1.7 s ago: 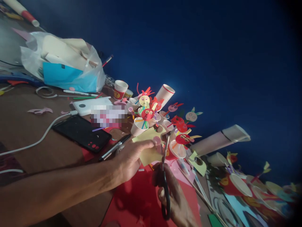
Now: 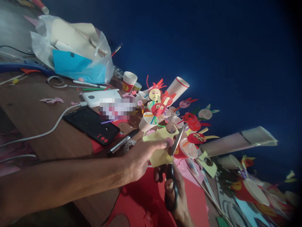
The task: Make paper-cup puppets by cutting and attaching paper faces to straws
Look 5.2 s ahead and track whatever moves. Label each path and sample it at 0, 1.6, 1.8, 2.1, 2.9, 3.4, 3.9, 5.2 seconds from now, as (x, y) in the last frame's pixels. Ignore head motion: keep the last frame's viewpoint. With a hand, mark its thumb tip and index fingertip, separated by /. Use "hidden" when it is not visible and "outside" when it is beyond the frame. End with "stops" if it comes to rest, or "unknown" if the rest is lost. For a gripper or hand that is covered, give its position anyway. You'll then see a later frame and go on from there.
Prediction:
pale yellow paper piece: (159, 146) (157, 144) (157, 144) (157, 144) (158, 138) (159, 136) (159, 136) (159, 134)
left hand: (171, 140)/(172, 143) (171, 144)/(169, 142) (171, 144)/(168, 143) (170, 144)/(167, 143) (168, 145)/(170, 141) (170, 145)/(170, 138) (170, 145)/(171, 141) (165, 144)/(170, 144)
right hand: (168, 180)/(159, 173) (167, 181)/(159, 179) (167, 180)/(159, 180) (166, 180)/(159, 173) (169, 182)/(159, 166) (171, 186)/(160, 169) (171, 184)/(160, 168) (170, 186)/(161, 171)

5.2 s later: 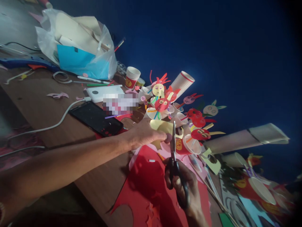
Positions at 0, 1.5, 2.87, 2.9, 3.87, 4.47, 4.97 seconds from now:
black-handled scissors: (174, 163) (171, 163) hidden hidden hidden (211, 214) (211, 214)
pale yellow paper piece: (162, 128) (162, 129) (162, 129) (163, 129) (164, 142) (165, 156) (171, 155)
left hand: (168, 138)/(173, 138) (163, 140)/(169, 139) (164, 141)/(169, 140) (165, 141)/(168, 141) (163, 154)/(165, 155) (165, 168)/(166, 170) (173, 164)/(170, 163)

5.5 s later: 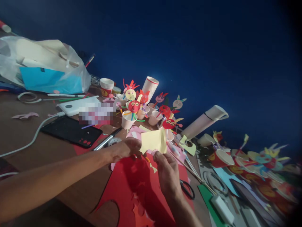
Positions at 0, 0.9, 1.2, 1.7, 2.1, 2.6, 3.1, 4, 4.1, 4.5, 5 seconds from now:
black-handled scissors: (179, 183) (179, 183) (173, 177) (174, 177) (165, 169) (149, 155) (145, 153) (143, 150) stops
pale yellow paper piece: (153, 141) (150, 140) (140, 128) (135, 122) (133, 121) (130, 118) (130, 118) (136, 123) stops
right hand: (157, 152)/(156, 156) (154, 150)/(150, 151) (182, 177)/(179, 176) (181, 190)/(177, 178) unknown

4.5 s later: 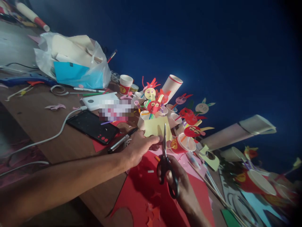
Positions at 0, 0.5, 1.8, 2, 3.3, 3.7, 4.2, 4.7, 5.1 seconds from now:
black-handled scissors: (165, 160) (166, 160) (168, 164) (168, 164) (173, 169) (175, 171) (177, 174) (215, 169) (185, 172)
pale yellow paper piece: (157, 128) (158, 129) (159, 132) (159, 132) (163, 136) (164, 138) (164, 138) (164, 137) (161, 129)
left hand: (162, 139)/(161, 136) (162, 139)/(161, 136) (161, 141)/(160, 137) (161, 141)/(159, 138) (163, 146)/(161, 143) (162, 149)/(161, 144) (164, 150)/(162, 144) (166, 150)/(161, 141) (163, 138)/(161, 134)
right hand: (167, 172)/(161, 159) (169, 172)/(162, 161) (171, 176)/(164, 166) (172, 176)/(164, 166) (177, 183)/(171, 177) (177, 183)/(173, 176) (188, 194)/(174, 179) (218, 192)/(196, 166) (181, 179)/(182, 164)

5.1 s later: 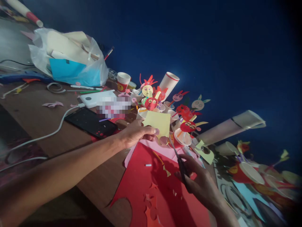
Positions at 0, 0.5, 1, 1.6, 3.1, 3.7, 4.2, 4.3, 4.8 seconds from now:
black-handled scissors: (180, 164) (172, 168) (171, 174) (171, 174) (171, 174) (172, 169) (196, 178) (198, 174) (174, 167)
pale yellow paper piece: (158, 124) (160, 129) (163, 135) (167, 141) (164, 133) (163, 128) (161, 124) (161, 125) (163, 126)
left hand: (159, 132)/(157, 129) (163, 139)/(158, 136) (162, 144)/(159, 139) (160, 151)/(164, 152) (159, 136)/(155, 139) (157, 132)/(154, 136) (156, 127)/(152, 131) (156, 127)/(152, 132) (158, 131)/(156, 136)
right hand: (177, 171)/(178, 157) (178, 175)/(173, 168) (174, 158)/(170, 153) (162, 148)/(159, 144) (173, 147)/(170, 147) (178, 179)/(176, 171) (212, 194)/(191, 178) (219, 202)/(188, 172) (189, 186)/(168, 171)

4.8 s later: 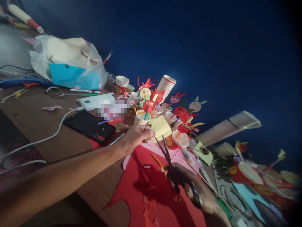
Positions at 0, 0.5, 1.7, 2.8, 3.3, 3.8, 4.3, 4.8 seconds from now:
black-handled scissors: (172, 168) (170, 168) (166, 164) (165, 164) (167, 167) (170, 170) (176, 179) (178, 180)
pale yellow paper piece: (160, 128) (160, 130) (168, 142) (168, 142) (168, 146) (168, 149) (169, 153) (168, 154)
left hand: (156, 133)/(153, 137) (157, 135)/(155, 138) (157, 147)/(158, 148) (157, 147)/(157, 148) (158, 149)/(159, 149) (158, 152)/(159, 153) (160, 159)/(161, 160) (162, 161)/(161, 162)
right hand: (186, 187)/(166, 173) (185, 189)/(164, 172) (174, 182)/(160, 165) (174, 183)/(159, 166) (176, 185)/(162, 168) (173, 189)/(163, 167) (176, 197)/(168, 173) (176, 194)/(169, 174)

